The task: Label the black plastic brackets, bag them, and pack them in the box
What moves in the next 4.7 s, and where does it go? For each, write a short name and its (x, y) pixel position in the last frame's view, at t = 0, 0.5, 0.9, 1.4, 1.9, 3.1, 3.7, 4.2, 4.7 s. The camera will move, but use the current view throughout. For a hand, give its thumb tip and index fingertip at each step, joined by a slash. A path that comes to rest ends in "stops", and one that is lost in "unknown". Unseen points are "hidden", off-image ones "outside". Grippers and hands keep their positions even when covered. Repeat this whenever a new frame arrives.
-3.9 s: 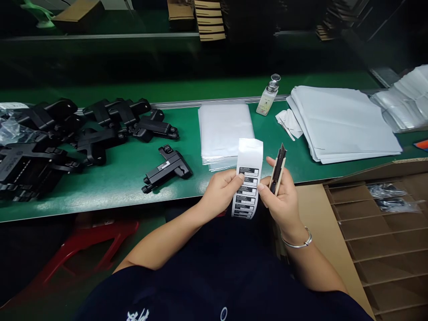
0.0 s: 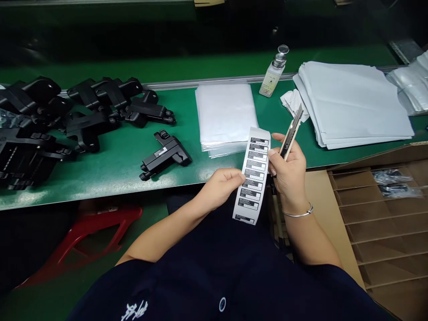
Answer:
white strip of black labels: (253, 177) (253, 179) (253, 180) (256, 174) (256, 175) (252, 175) (232, 177) (195, 176) (183, 164)
cream utility knife: (290, 136) (290, 137) (288, 137) (301, 138) (301, 137) (294, 138) (261, 136) (269, 133) (272, 127)
left hand: (251, 175)/(248, 189) (252, 176)/(250, 188) (252, 177)/(252, 188) (253, 179)/(245, 196) (255, 180)/(249, 194) (249, 180)/(242, 196) (229, 178)/(229, 189) (192, 189)/(183, 199) (176, 184)/(177, 195)
right hand: (268, 149)/(273, 137) (267, 150)/(273, 138) (266, 150)/(271, 139) (271, 152)/(278, 138) (272, 152)/(277, 138) (267, 153)/(273, 139) (244, 152)/(249, 140) (264, 140)/(265, 133) (269, 138)/(270, 137)

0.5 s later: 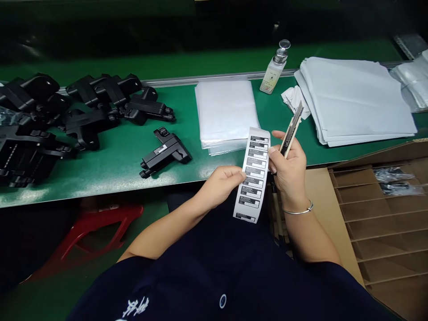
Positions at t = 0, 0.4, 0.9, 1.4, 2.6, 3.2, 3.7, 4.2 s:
white strip of black labels: (253, 176) (253, 177) (256, 171) (256, 172) (252, 172) (232, 174) (195, 173) (183, 161)
cream utility knife: (291, 133) (289, 133) (302, 133) (302, 133) (295, 134) (262, 132) (269, 130) (273, 124)
left hand: (252, 173)/(250, 186) (252, 174)/(252, 185) (253, 176)/(245, 193) (255, 177)/(249, 192) (249, 177)/(242, 193) (228, 175)/(229, 186) (192, 187)/(183, 196) (176, 182)/(177, 192)
right hand: (268, 146)/(273, 134) (266, 147)/(272, 136) (271, 149)/(278, 135) (272, 149)/(278, 135) (268, 149)/(273, 136) (244, 149)/(249, 137) (265, 137)/(265, 131) (270, 135)/(270, 134)

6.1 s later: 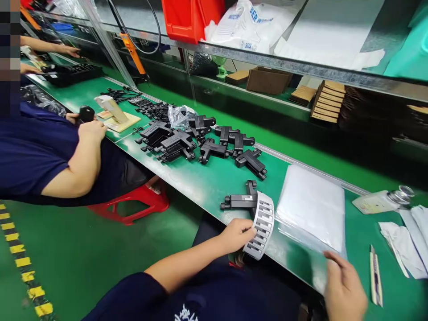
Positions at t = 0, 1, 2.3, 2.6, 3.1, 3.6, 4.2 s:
white strip of black labels: (261, 226) (277, 239) (210, 200) (209, 196) (229, 206) (237, 166) (221, 90)
black plastic bracket with white label: (243, 201) (243, 201) (247, 200) (267, 212) (288, 235) (278, 195) (281, 148)
left hand: (255, 229)/(248, 237) (283, 245)/(272, 203) (209, 203)/(211, 186) (209, 203)/(212, 185) (229, 211)/(233, 189) (236, 172)/(239, 158) (216, 92)/(225, 80)

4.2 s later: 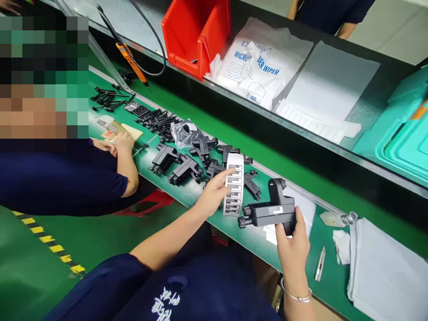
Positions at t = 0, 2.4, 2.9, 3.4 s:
white strip of black labels: (234, 185) (33, 172) outside outside
left hand: (231, 191)/(236, 170) outside/(52, 130) outside outside

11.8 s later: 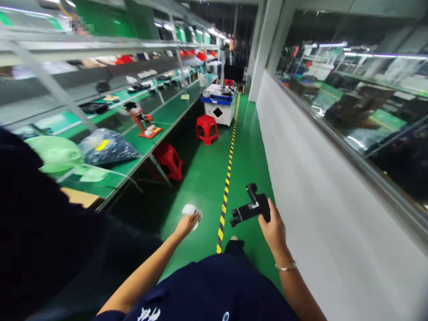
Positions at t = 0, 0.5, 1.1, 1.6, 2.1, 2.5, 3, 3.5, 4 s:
white strip of black labels: (191, 216) (212, 133) (208, 98) (204, 83) (200, 76) (207, 75) (211, 76) (209, 76) (195, 76)
black plastic bracket with white label: (253, 208) (226, 133) (222, 105) (217, 93) (215, 89) (218, 89) (221, 91) (221, 90) (208, 90)
left hand: (205, 217)/(202, 214) (213, 133)/(214, 137) (206, 97)/(206, 96) (204, 83)/(203, 82) (200, 77)/(199, 75) (206, 75)/(205, 74) (210, 74)/(208, 74) (207, 74)/(206, 74) (192, 74)/(192, 74)
right hand: (261, 216)/(267, 202) (232, 134)/(235, 125) (225, 104)/(227, 100) (218, 92)/(221, 89) (215, 87)/(219, 86) (219, 87)/(221, 87) (222, 89)/(223, 90) (221, 88)/(224, 89) (207, 90)/(209, 90)

